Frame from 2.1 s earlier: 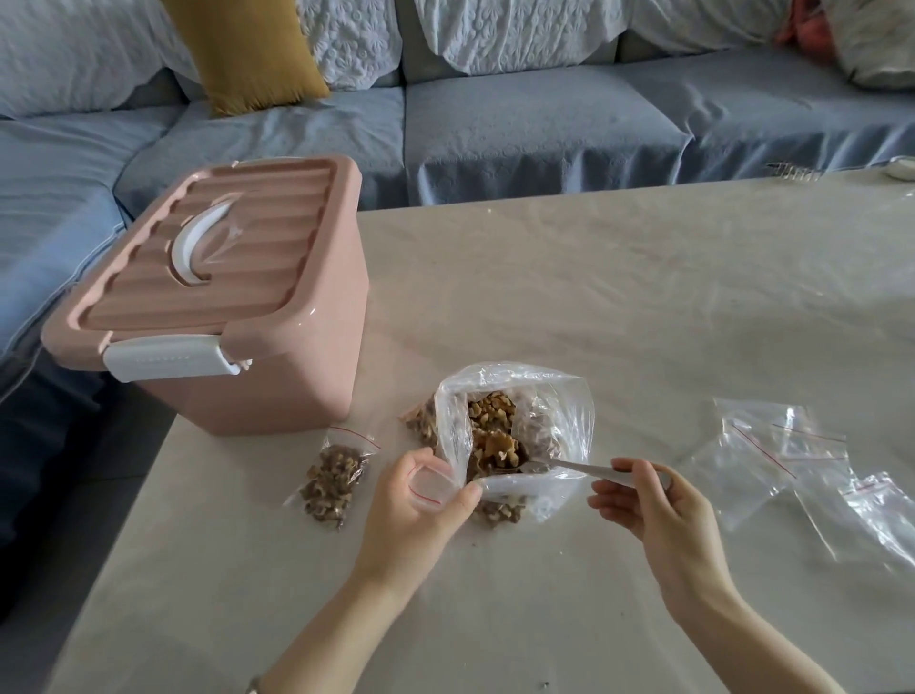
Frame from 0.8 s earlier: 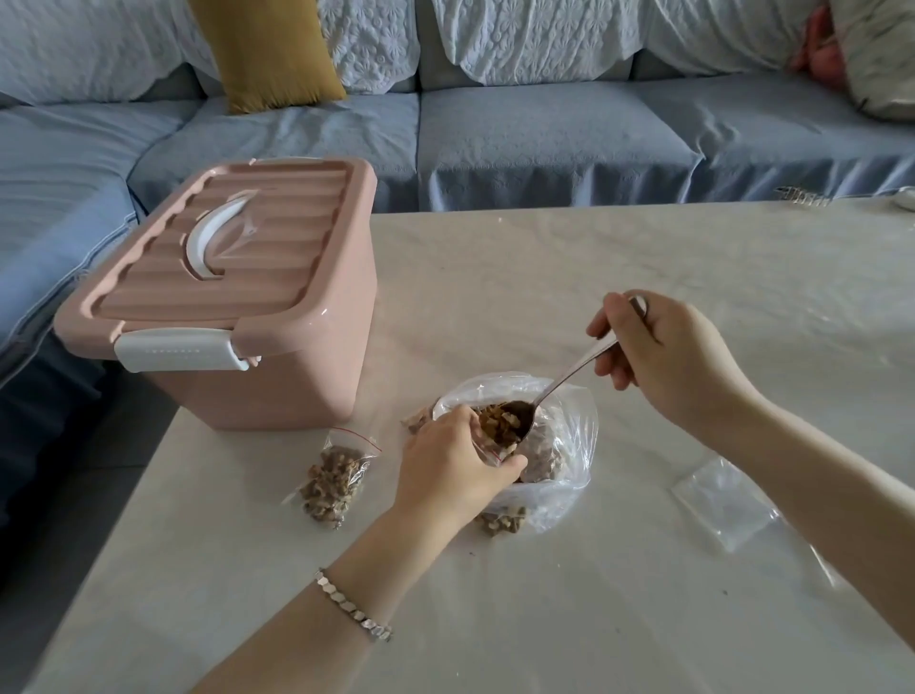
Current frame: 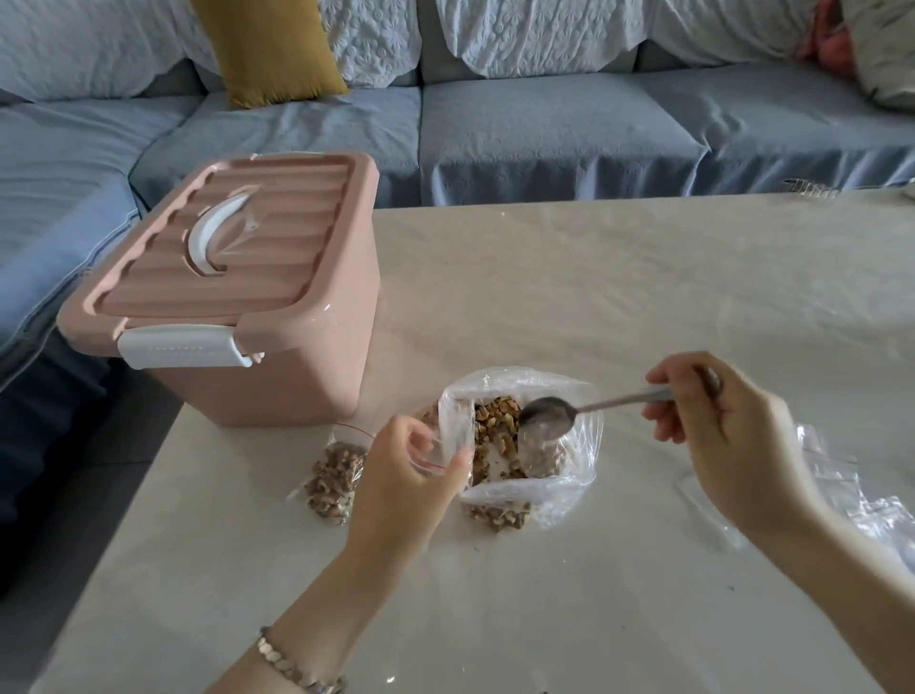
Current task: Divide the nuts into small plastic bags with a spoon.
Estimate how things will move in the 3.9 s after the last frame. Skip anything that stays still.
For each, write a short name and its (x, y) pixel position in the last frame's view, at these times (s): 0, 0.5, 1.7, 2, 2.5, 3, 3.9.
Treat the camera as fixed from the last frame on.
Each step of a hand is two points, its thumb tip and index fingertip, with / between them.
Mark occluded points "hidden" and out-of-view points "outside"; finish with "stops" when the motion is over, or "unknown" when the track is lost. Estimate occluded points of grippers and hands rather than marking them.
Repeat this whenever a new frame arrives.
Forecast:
metal spoon: (615, 402) (558, 476) (535, 402) (511, 446) (602, 417) (559, 450) (620, 428)
small clear zip bag: (427, 455) (453, 482) (469, 473) (469, 478) (405, 473) (431, 491) (437, 484)
left hand: (470, 449)/(438, 445) (494, 473)/(463, 470) (499, 465)/(475, 457) (505, 464)/(469, 447) (450, 457)/(418, 442) (469, 474)/(438, 462) (474, 481)/(447, 461)
right hand: (678, 368)/(648, 386) (610, 466)/(584, 477) (555, 352)/(544, 382) (530, 415)/(517, 435) (662, 378)/(634, 401) (609, 435)/(588, 447) (691, 400)/(662, 419)

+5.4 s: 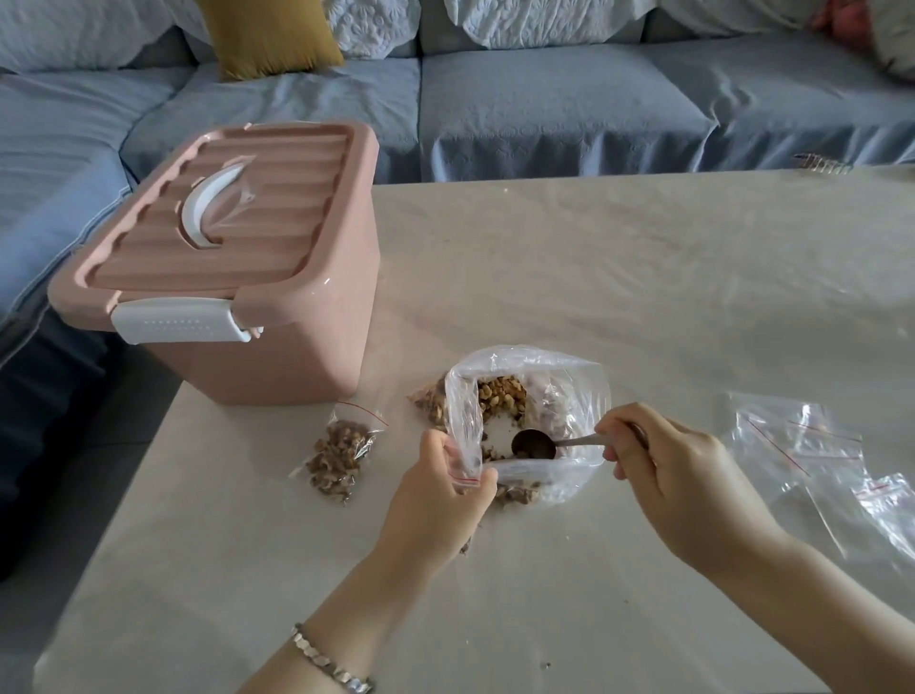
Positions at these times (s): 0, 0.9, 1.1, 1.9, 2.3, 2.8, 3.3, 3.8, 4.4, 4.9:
metal spoon: (576, 442) (625, 390) (575, 396) (567, 456) (583, 460) (594, 401) (511, 449) (604, 413) (558, 467) (606, 422)
small clear zip bag: (465, 475) (465, 463) (473, 466) (459, 473) (446, 468) (459, 474) (466, 479) (447, 466) stops
left hand: (488, 461)/(460, 451) (494, 450)/(464, 438) (498, 452)/(471, 435) (490, 457)/(457, 442) (479, 460)/(456, 442) (495, 465)/(461, 454) (497, 466)/(468, 449) (481, 455)/(451, 434) (484, 453)/(455, 436) (488, 461)/(456, 441)
right hand: (606, 422)/(597, 440) (710, 346)/(680, 373) (643, 327)/(620, 364) (624, 437)/(599, 450) (649, 441)/(625, 453) (677, 354)/(650, 380) (558, 421)/(535, 433) (651, 389)/(631, 404) (618, 450)/(590, 464) (691, 395)/(662, 413)

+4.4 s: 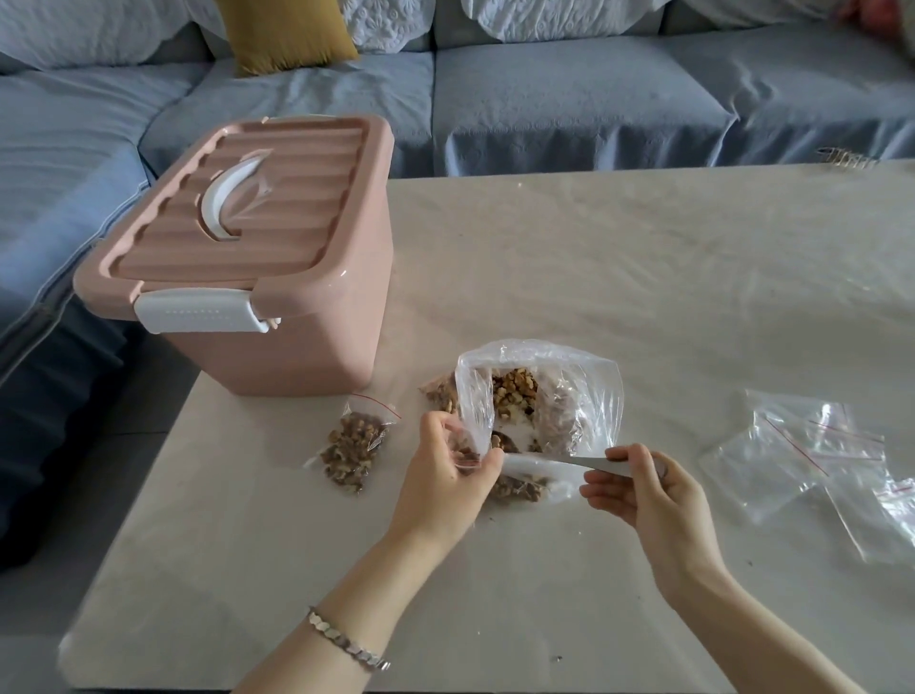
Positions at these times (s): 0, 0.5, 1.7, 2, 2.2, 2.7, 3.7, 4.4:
metal spoon: (572, 461) (622, 416) (514, 437) (517, 442) (561, 403) (586, 450) (596, 458) (596, 458)
small clear zip bag: (465, 452) (466, 457) (479, 467) (478, 469) (465, 460) (386, 454) (325, 472) (325, 472)
small clear zip bag: (761, 467) (761, 467) (761, 467) (761, 467) (761, 467) (761, 467) (803, 467) hidden
left hand: (497, 447)/(468, 429) (502, 454)/(469, 433) (512, 456)/(482, 438) (511, 458)/(477, 438) (508, 461)/(472, 441) (416, 427)/(377, 423) (541, 478)/(543, 468) (640, 440)/(642, 406)
right hand: (633, 446)/(604, 459) (710, 391)/(679, 408) (552, 409)/(533, 421) (567, 411)/(541, 425) (647, 370)/(604, 390) (638, 439)/(624, 441) (782, 467)/(797, 436) (655, 444)/(667, 439)

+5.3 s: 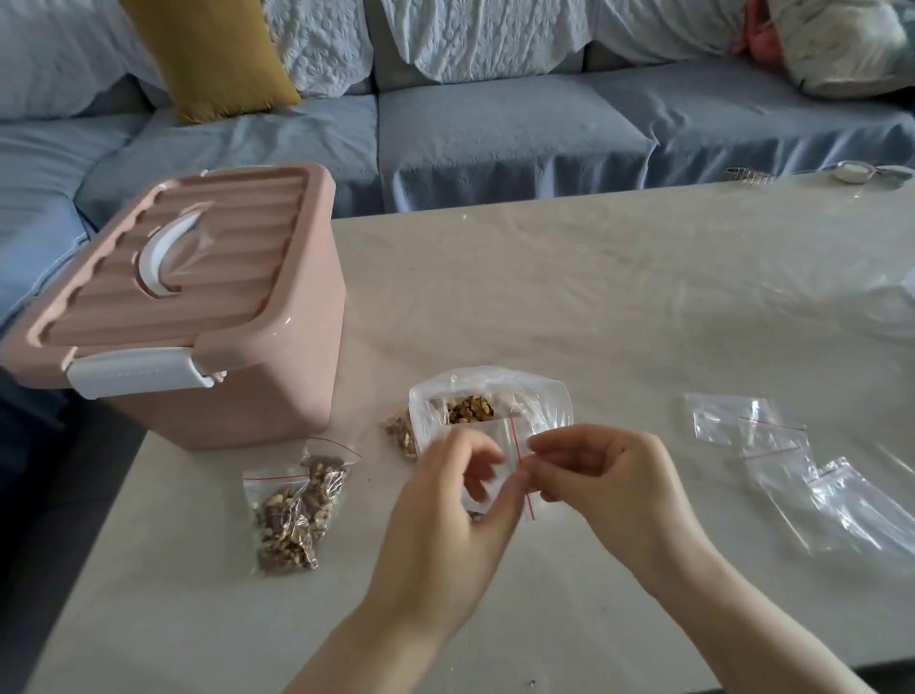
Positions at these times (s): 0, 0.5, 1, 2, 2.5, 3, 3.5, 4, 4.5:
metal spoon: (583, 483) (583, 483) (583, 483) (583, 483) (583, 483) (583, 483) (583, 483) (554, 476) (530, 470)
small clear zip bag: (500, 461) (504, 469) (509, 483) (519, 517) (515, 475) (508, 506) (483, 522) (456, 499) (383, 501)
left hand: (528, 466)/(505, 462) (519, 467)/(527, 486) (507, 478)/(528, 510) (517, 498)/(525, 534) (523, 503)/(493, 463) (534, 522)/(518, 461) (512, 516)/(494, 459) (475, 509)/(451, 479) (427, 500)/(390, 470)
right hand: (517, 463)/(520, 449) (497, 484)/(521, 476) (495, 503)/(518, 481) (509, 514)/(500, 529) (532, 481)/(537, 483) (515, 483)/(500, 494) (496, 524)/(443, 498) (510, 497)/(475, 446) (571, 462)/(566, 470)

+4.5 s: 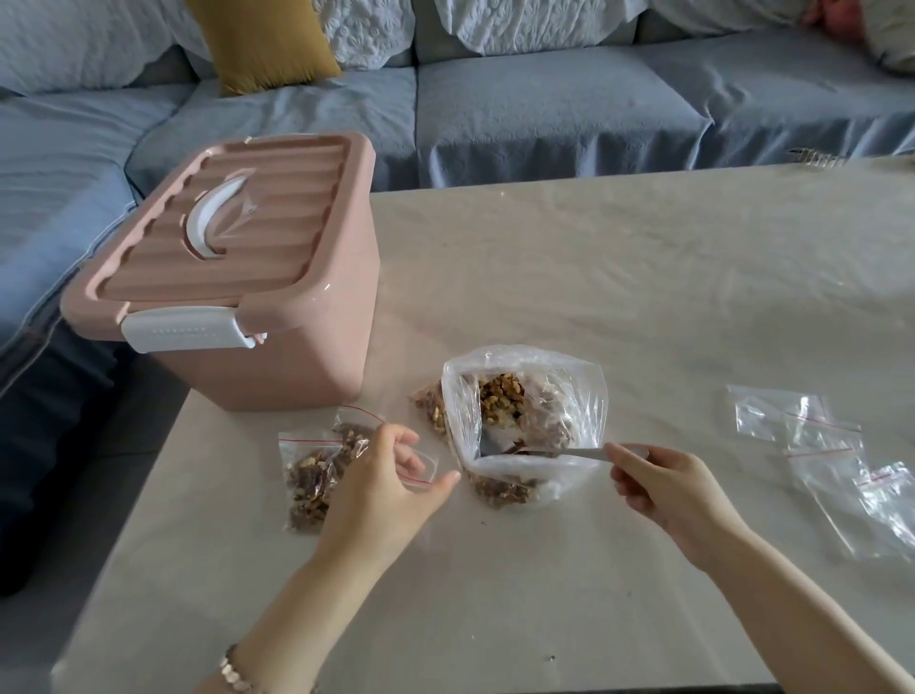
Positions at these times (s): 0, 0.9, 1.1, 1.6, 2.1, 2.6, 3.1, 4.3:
metal spoon: (560, 452) (555, 440) (562, 448) (620, 414) (584, 396) (534, 394) (575, 414) (591, 401)
small clear zip bag: (415, 469) (404, 466) (407, 460) (444, 454) (480, 457) (468, 455) (434, 461) (473, 460)
left hand: (456, 474)/(420, 442) (436, 467)/(405, 410) (436, 458)/(417, 412) (480, 460)/(464, 435) (509, 448)/(488, 424) (501, 451)/(469, 430) (476, 464)/(438, 424) (510, 464)/(475, 423)
right hand: (603, 447)/(597, 455) (601, 429)/(572, 443) (614, 434)/(583, 446) (710, 380)/(669, 405) (650, 315)/(622, 363) (569, 333)/(557, 376) (624, 414)/(601, 416) (680, 330)/(641, 374)

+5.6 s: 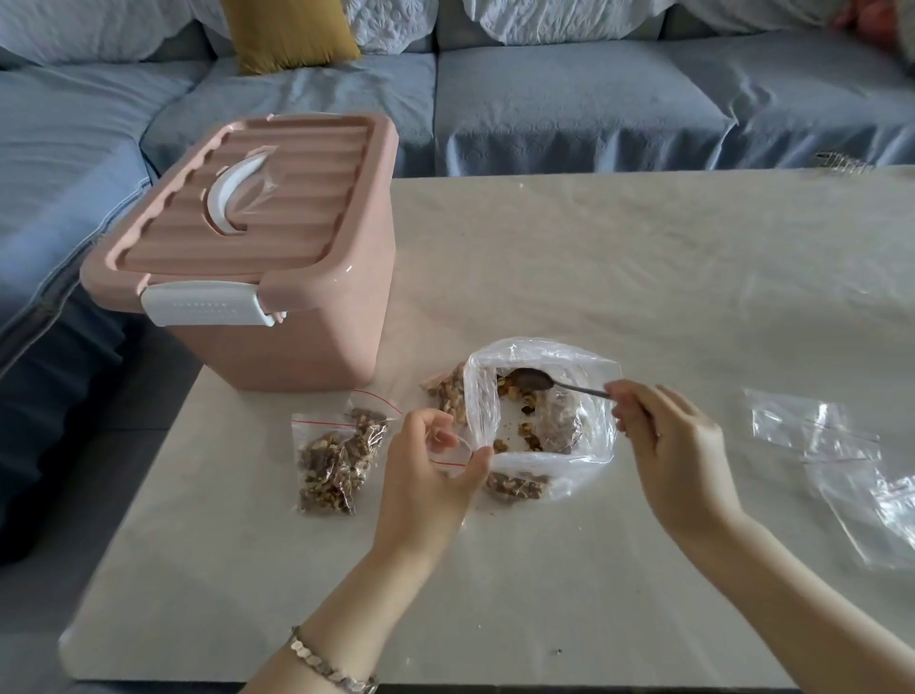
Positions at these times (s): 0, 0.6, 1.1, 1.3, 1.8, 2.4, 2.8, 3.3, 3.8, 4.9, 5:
metal spoon: (583, 389) (583, 424) (565, 489) (570, 485) (634, 420) (586, 403) (534, 419) (575, 393) (604, 427) (615, 436) (624, 419)
small clear zip bag: (449, 452) (455, 458) (454, 458) (450, 456) (485, 468) (497, 470) (493, 470) (473, 468) (464, 481) (461, 463) (464, 466)
left hand: (492, 450)/(461, 425) (494, 458)/(467, 428) (495, 459)/(464, 418) (489, 456)/(459, 417) (534, 469)/(488, 422) (536, 474)/(501, 429) (534, 469)/(500, 434) (517, 465)/(479, 430) (504, 473)/(470, 454) (507, 465)/(476, 434) (507, 470)/(478, 432)
right hand: (625, 395)/(602, 391) (646, 437)/(619, 439) (621, 474)/(590, 500) (623, 468)/(593, 489) (722, 389)/(684, 416) (657, 305)/(632, 365) (543, 385)/(539, 401) (646, 352)/(610, 359) (644, 411)/(630, 425) (683, 422)/(667, 430) (696, 402)/(682, 412)

